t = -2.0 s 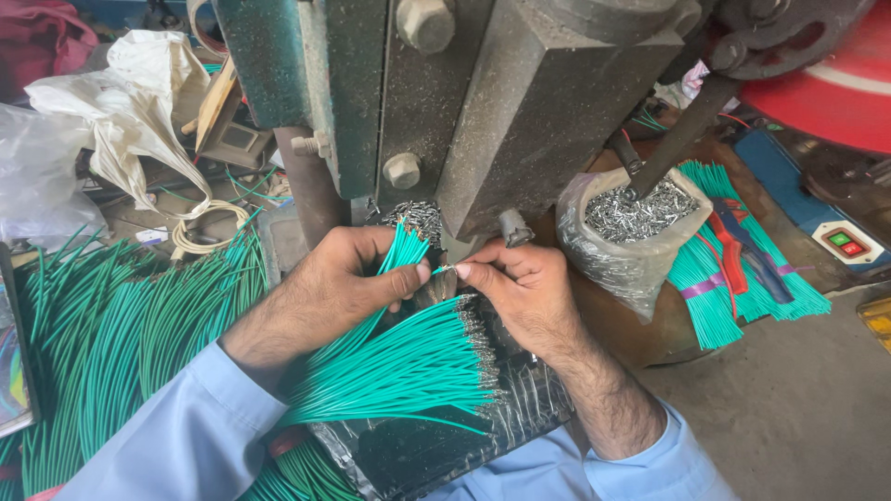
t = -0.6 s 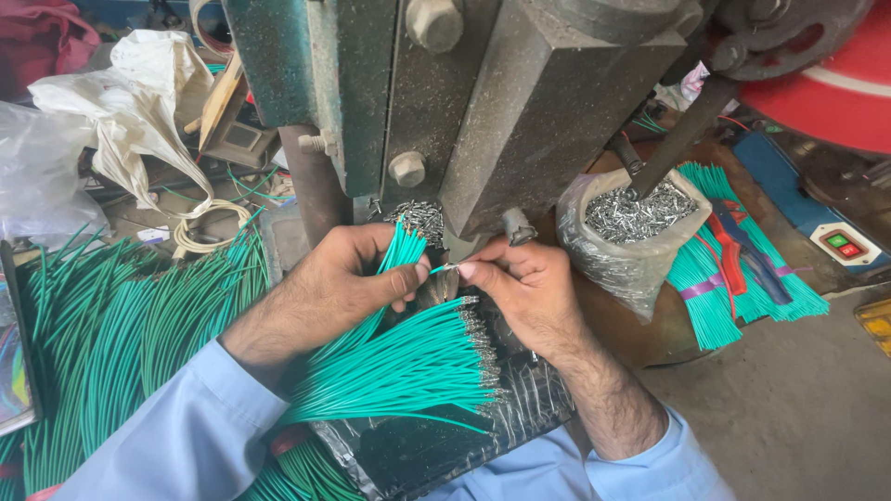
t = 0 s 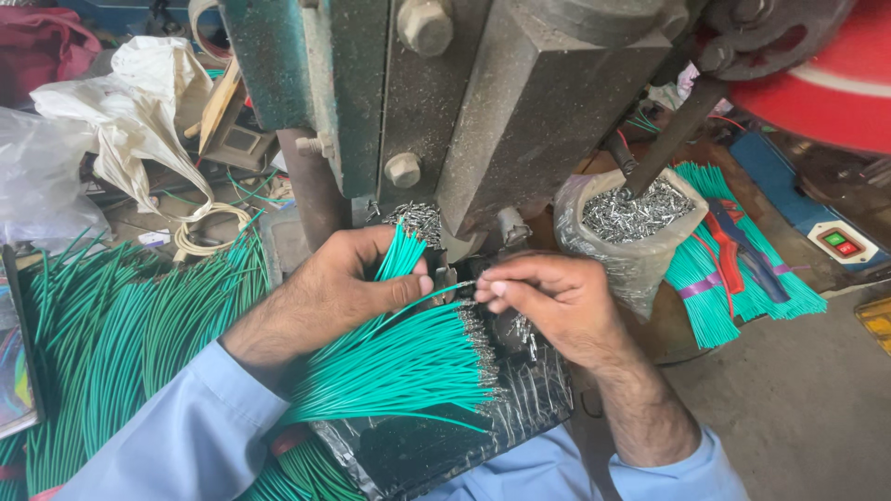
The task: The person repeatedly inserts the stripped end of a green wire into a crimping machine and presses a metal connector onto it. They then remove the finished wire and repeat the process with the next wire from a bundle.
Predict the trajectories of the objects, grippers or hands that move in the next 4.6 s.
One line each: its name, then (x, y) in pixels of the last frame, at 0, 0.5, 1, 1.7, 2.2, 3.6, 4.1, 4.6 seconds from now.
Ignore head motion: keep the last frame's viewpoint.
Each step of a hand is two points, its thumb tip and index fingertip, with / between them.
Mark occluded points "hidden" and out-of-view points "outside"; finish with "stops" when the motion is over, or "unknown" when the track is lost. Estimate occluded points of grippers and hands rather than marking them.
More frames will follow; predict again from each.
small metal connector: hidden (513, 311) (459, 265) (448, 267) hidden hidden hidden hidden
small metal connector: hidden hidden hidden hidden (507, 310) (461, 289) hidden hidden
small metal connector: hidden hidden hidden hidden hidden hidden (510, 324) (457, 265)
right hand: (498, 290)/(484, 278) (524, 312)/(522, 300) (480, 270)/(475, 259) (467, 277)/(459, 270) (521, 303)/(515, 297) (480, 289)/(471, 278) (516, 321)/(518, 312) (481, 270)/(472, 260)

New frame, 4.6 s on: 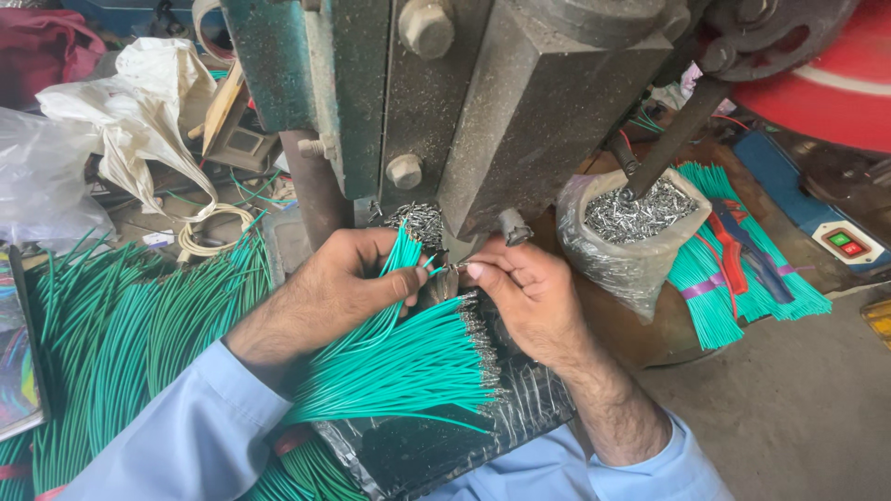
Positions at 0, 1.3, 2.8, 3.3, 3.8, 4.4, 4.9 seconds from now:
right hand: (483, 270)/(474, 260) (511, 310)/(511, 299) (508, 310)/(501, 304) (476, 267)/(470, 261) (465, 271)/(461, 266) (517, 329)/(511, 320) (485, 270)/(477, 262)

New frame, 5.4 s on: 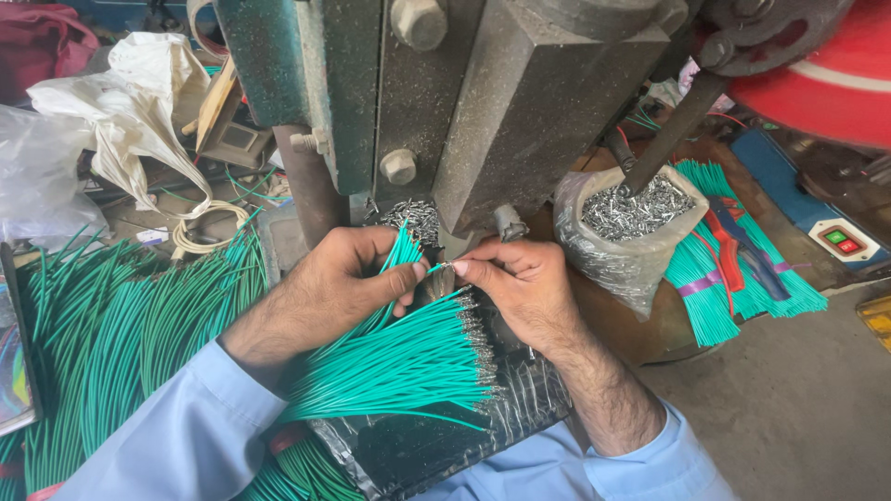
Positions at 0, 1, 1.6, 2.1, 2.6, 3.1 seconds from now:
small metal connector: hidden hidden hidden hidden (522, 337) (491, 268)
right hand: (463, 268)/(457, 263) (504, 278)/(494, 271) (464, 270)/(458, 263) (465, 277)/(456, 264) (519, 331)/(521, 315) (506, 268)/(500, 260)

